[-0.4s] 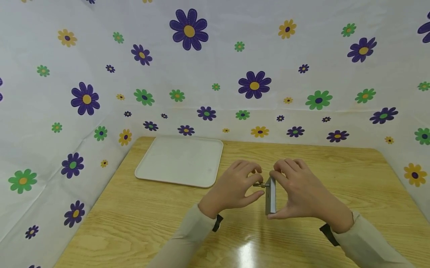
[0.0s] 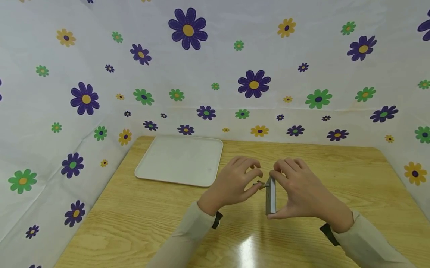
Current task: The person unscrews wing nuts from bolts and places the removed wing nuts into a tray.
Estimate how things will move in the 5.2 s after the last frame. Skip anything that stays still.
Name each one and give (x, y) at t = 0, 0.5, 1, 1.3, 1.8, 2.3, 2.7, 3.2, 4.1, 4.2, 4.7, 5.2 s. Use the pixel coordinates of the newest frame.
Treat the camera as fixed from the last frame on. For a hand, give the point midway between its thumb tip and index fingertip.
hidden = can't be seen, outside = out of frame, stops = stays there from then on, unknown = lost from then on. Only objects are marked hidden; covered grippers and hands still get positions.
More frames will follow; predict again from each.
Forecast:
left hand: (252, 177) (252, 179) (253, 183) (251, 179) (251, 176) (252, 182) (252, 183) (251, 176) (254, 184) (254, 184) (252, 186) (249, 177)

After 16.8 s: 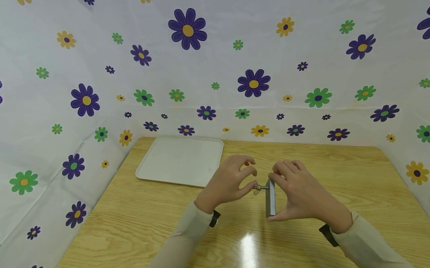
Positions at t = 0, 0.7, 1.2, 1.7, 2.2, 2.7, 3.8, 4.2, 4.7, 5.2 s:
left hand: (246, 175) (249, 186) (247, 179) (249, 180) (250, 182) (248, 174) (247, 177) stops

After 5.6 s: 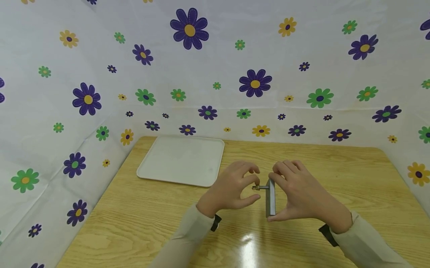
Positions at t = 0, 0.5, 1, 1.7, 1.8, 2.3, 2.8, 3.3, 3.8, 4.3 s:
left hand: (249, 186) (247, 178) (246, 180) (247, 176) (248, 176) (246, 182) stops

